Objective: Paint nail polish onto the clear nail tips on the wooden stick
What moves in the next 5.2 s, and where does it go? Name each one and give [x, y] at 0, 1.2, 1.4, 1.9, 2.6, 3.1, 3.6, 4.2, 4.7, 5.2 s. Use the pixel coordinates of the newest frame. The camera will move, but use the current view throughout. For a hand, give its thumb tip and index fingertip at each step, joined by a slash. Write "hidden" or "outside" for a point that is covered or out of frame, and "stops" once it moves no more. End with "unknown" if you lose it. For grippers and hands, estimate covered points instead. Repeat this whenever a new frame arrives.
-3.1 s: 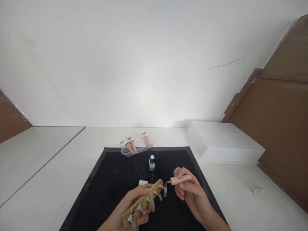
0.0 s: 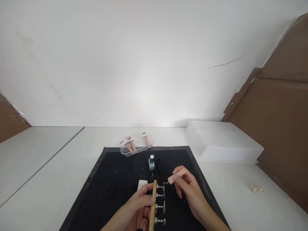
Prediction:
left hand: [156, 195]/[157, 184] [159, 202]/[160, 188] [158, 200]/[160, 186] [156, 198]/[159, 186] [159, 202]/[158, 185] [159, 200]/[158, 185] [160, 200]/[157, 186] [159, 196]/[156, 185] stops
right hand: [173, 172]/[174, 175] [173, 173]/[175, 180] [178, 170]/[177, 174] [174, 173]/[175, 178] [176, 170]/[174, 174] [175, 170]/[175, 178] [172, 176]/[174, 183] [176, 177]/[176, 182] [174, 180]/[175, 186] [178, 175]/[177, 181]

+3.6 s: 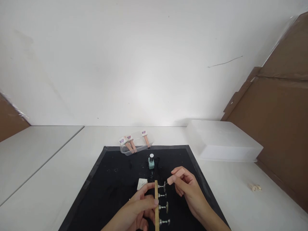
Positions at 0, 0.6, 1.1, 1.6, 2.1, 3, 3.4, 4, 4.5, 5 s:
left hand: [160, 198]/[157, 184] [159, 195]/[156, 183] [158, 195]/[156, 183] [157, 195]/[157, 183] [159, 196]/[158, 184] [159, 197]/[157, 185] [160, 200]/[158, 185] [158, 196]/[157, 185] [159, 199]/[157, 185] [154, 200]/[161, 189]
right hand: [172, 175]/[173, 182] [176, 176]/[175, 181] [174, 179]/[174, 184] [178, 174]/[177, 180] [172, 180]/[174, 189] [176, 175]/[176, 187] [173, 178]/[172, 185] [176, 176]/[176, 187] [174, 178]/[171, 177] [180, 174]/[179, 188]

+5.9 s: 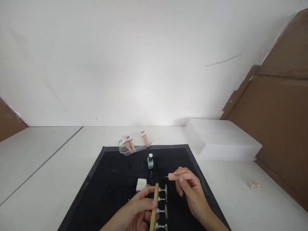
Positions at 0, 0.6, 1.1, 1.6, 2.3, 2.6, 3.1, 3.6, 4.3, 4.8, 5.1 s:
wooden nail stand with clear tips: [155, 210] [156, 210] [155, 209] [156, 210] [156, 209] [156, 210] [154, 210] [154, 211] [156, 217] stops
pink-handled nail polish brush: [177, 176] [176, 183] [178, 181] [175, 183] [177, 186] [176, 182] [178, 176] [179, 184] [182, 184] [180, 186] [181, 189]
left hand: [157, 199]/[161, 189] [158, 198]/[161, 188] [158, 196]/[160, 187] [159, 199]/[160, 187] [158, 198]/[160, 188] [160, 199]/[160, 187] [156, 202]/[161, 189] [154, 205]/[163, 198] [157, 217]/[170, 215] [156, 218]/[170, 213] [155, 216]/[171, 212]
right hand: [180, 176]/[176, 182] [175, 178]/[176, 190] [180, 176]/[178, 187] [175, 179]/[173, 186] [176, 179]/[178, 193] [176, 179]/[174, 186] [183, 173]/[178, 182] [181, 172]/[178, 185] [185, 170]/[180, 183] [182, 172]/[177, 184] [181, 173]/[177, 187]

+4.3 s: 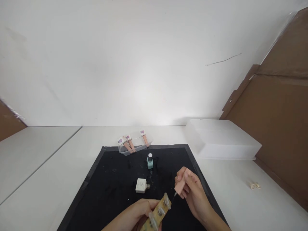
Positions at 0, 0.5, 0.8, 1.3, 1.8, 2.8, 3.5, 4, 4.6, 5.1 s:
wooden nail stand with clear tips: [155, 217] [156, 218] [155, 218] [157, 220] [156, 219] [153, 216] [159, 212] [158, 212] [160, 214] [159, 215]
pink-handled nail polish brush: [181, 184] [179, 186] [180, 189] [178, 181] [178, 190] [183, 179] [186, 188] [181, 196] [177, 198] [182, 194]
left hand: [156, 217]/[169, 215] [155, 218]/[169, 213] [154, 216]/[170, 212] [157, 221]/[172, 224] [156, 220]/[169, 219] [156, 212]/[167, 211] [164, 208]/[166, 197] [162, 212]/[162, 193] [164, 214]/[165, 197] [161, 215]/[164, 198]
right hand: [184, 170]/[180, 183] [181, 172]/[176, 184] [180, 173]/[176, 187] [180, 169]/[175, 179] [177, 174]/[175, 188] [184, 163]/[180, 178] [187, 169]/[187, 190] [178, 179]/[183, 198] [172, 182]/[178, 201] [176, 177]/[184, 197]

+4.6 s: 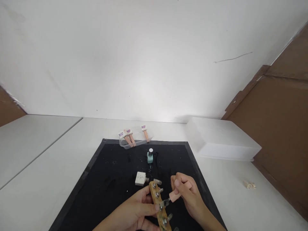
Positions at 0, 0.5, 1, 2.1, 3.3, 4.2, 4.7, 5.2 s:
right hand: [173, 178]/[178, 196] [178, 173]/[184, 193] [175, 179]/[177, 195] [174, 181]/[177, 199] [176, 174]/[178, 193] [172, 171]/[179, 193] [175, 178]/[177, 195] [171, 183]/[175, 200]

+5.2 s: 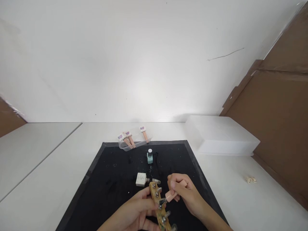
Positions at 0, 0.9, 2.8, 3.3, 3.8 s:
wooden nail stand with clear tips: [159, 208] [159, 208] hidden hidden [164, 188]
pink-handled nail polish brush: [174, 192] [180, 188] [180, 186] [181, 186] [183, 184]
right hand: [169, 181]/[174, 198] [174, 171]/[182, 191] [179, 166]/[181, 183] [180, 166]/[182, 183] [183, 165]/[184, 182]

